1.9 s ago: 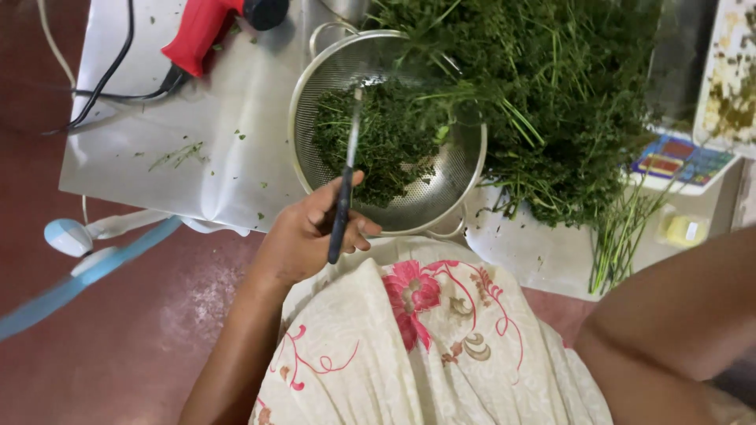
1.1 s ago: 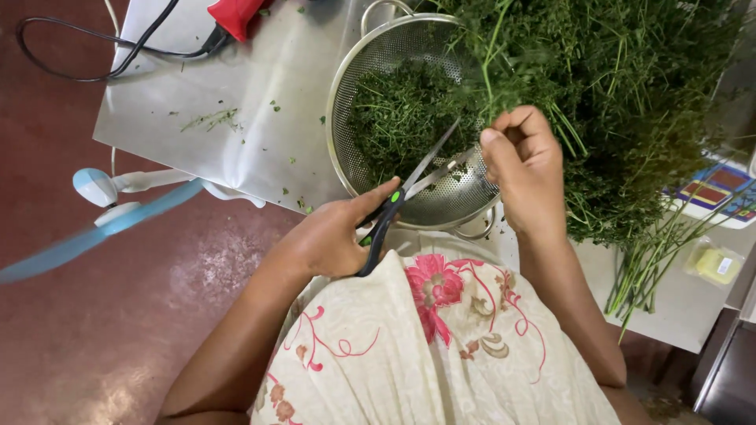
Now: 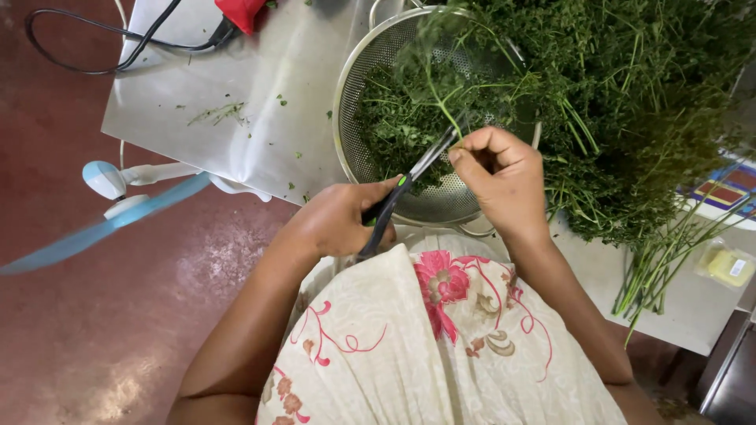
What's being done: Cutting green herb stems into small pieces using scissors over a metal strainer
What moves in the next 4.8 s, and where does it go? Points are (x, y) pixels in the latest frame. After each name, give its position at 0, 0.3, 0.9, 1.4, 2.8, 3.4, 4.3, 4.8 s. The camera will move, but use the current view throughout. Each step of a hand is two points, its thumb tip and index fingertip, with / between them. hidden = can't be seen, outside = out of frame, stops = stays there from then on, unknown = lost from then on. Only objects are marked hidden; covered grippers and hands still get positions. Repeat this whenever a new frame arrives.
black and green scissors: (403, 183) (396, 183) (402, 180) (400, 167) (409, 184) (403, 181) (415, 190) (454, 186)
green herb sprig: (439, 102) (471, 92) (453, 104) (448, 109) (447, 119) (462, 119) (512, 208) (729, 245)
left hand: (397, 236)/(407, 182) (392, 242)/(408, 195) (387, 228)/(414, 201) (391, 215)/(414, 190) (392, 226)/(425, 205) (392, 228)/(418, 203) (402, 237)/(427, 218) (455, 236)/(458, 200)
right hand: (456, 153)/(458, 152) (473, 147)/(473, 146) (479, 147)/(483, 146) (469, 150)/(465, 158) (477, 166)/(475, 182) (495, 170)/(488, 187) (529, 231)/(524, 245) (741, 254)/(729, 264)

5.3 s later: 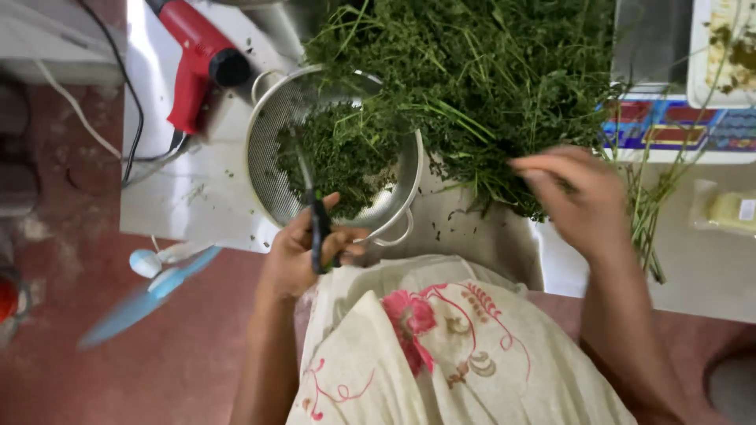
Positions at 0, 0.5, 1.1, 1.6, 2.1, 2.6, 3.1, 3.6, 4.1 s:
black and green scissors: (314, 203) (293, 244) (250, 213) (246, 214) (286, 236) (304, 257) (307, 249) (316, 235) (327, 227)
green herb sprig: hidden (400, 111) (387, 70) (400, 3) (309, 162) (298, 137) (308, 131) (305, 130) (296, 147)
left hand: (341, 238)/(335, 197) (325, 278)/(312, 240) (271, 265)/(284, 208) (269, 261)/(273, 208) (307, 288)/(300, 235) (304, 302)/(318, 272) (312, 290)/(325, 269) (317, 278)/(333, 253) (325, 271)/(343, 249)
right hand: (536, 165)/(522, 161) (438, 116)/(436, 108) (443, 66)/(440, 68) (510, 65)/(492, 46) (361, 178)/(354, 167) (333, 180)/(332, 170) (343, 176)/(344, 165) (342, 174)/(342, 165) (346, 190)/(345, 179)

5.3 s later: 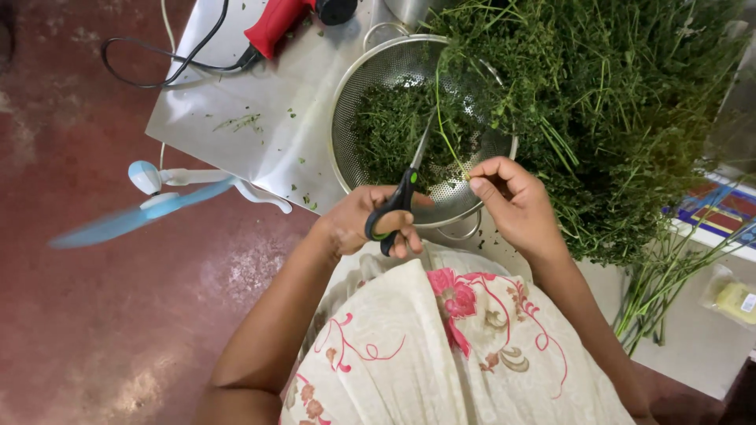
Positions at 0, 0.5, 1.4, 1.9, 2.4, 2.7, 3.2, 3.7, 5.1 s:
black and green scissors: (411, 177) (380, 202) (405, 184) (412, 198) (434, 166) (412, 168) (401, 163) (381, 166) (377, 153)
green herb sprig: (442, 128) (462, 120) (459, 137) (498, 149) (519, 188) (541, 190) (691, 260) hidden hidden
left hand: (409, 219)/(430, 202) (379, 247)/(402, 221) (395, 219)/(422, 215) (410, 237)/(427, 221) (423, 206)/(438, 184) (411, 208)/(424, 194) (403, 204)/(415, 188) (384, 218)/(402, 181) (382, 205)/(397, 167)
right hand: (473, 176)/(468, 173) (503, 161)/(504, 157) (507, 167)/(506, 166) (553, 189)/(550, 189) (556, 209)/(549, 208) (580, 215)/(577, 214) (727, 266)/(742, 272) (560, 147)/(568, 137) unknown

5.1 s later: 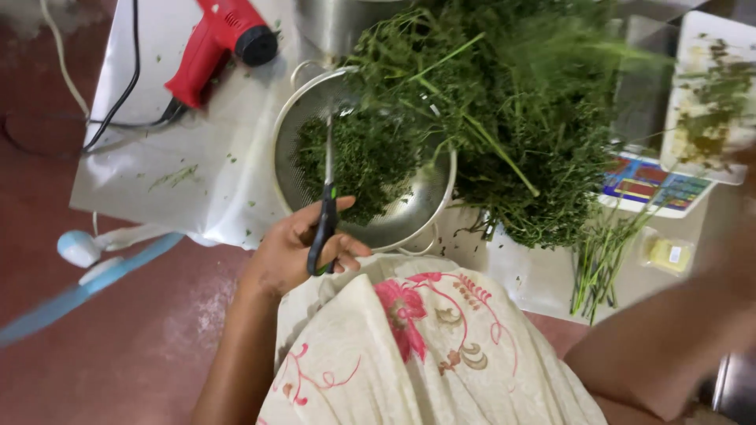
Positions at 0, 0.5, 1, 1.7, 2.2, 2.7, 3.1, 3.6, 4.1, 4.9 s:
black and green scissors: (330, 192) (285, 202) (325, 232) (361, 256) (369, 236) (373, 229) (374, 222) (368, 222) (361, 216) (369, 208)
green herb sprig: hidden (403, 184) (372, 163) (344, 156) (333, 163) (393, 119) (396, 131) (393, 132) (384, 145) (393, 158)
left hand: (345, 242)/(352, 201) (312, 250)/(311, 208) (335, 286)/(347, 235) (350, 306)/(406, 275) (357, 288)/(404, 258) (370, 275)/(401, 245) (367, 269)/(403, 242) (363, 268)/(400, 241) (360, 265)/(394, 229) (372, 252)/(393, 225)

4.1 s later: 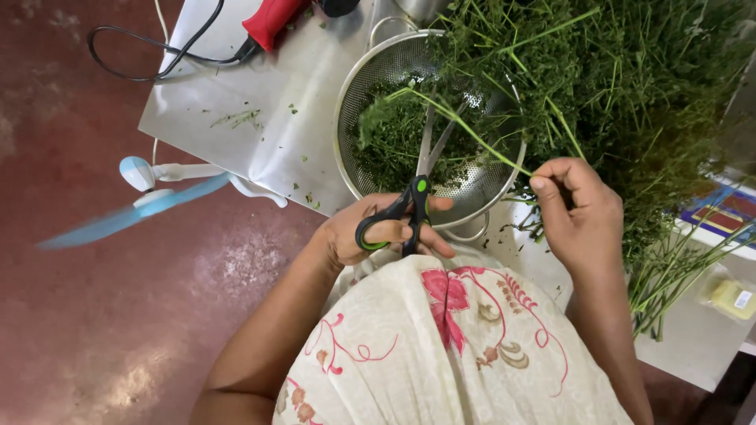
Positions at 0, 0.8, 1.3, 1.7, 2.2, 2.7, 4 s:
black and green scissors: (421, 185) (427, 181) (427, 184) (414, 182) (417, 186) (414, 174) (389, 150)
green herb sprig: (456, 118) (461, 134) (436, 143) (423, 122) (455, 95) (429, 123) hidden
left hand: (412, 235)/(450, 207) (423, 226)/(447, 204) (426, 226)/(424, 224) (418, 225)/(417, 223) (412, 234)/(437, 206) (410, 222)/(436, 184) (396, 199)/(405, 167)
right hand: (541, 179)/(538, 182) (556, 178)/(556, 182) (484, 166)/(485, 151) (468, 143)/(465, 140) (499, 142)/(493, 142) (478, 158)/(471, 157) (580, 185)/(572, 187)

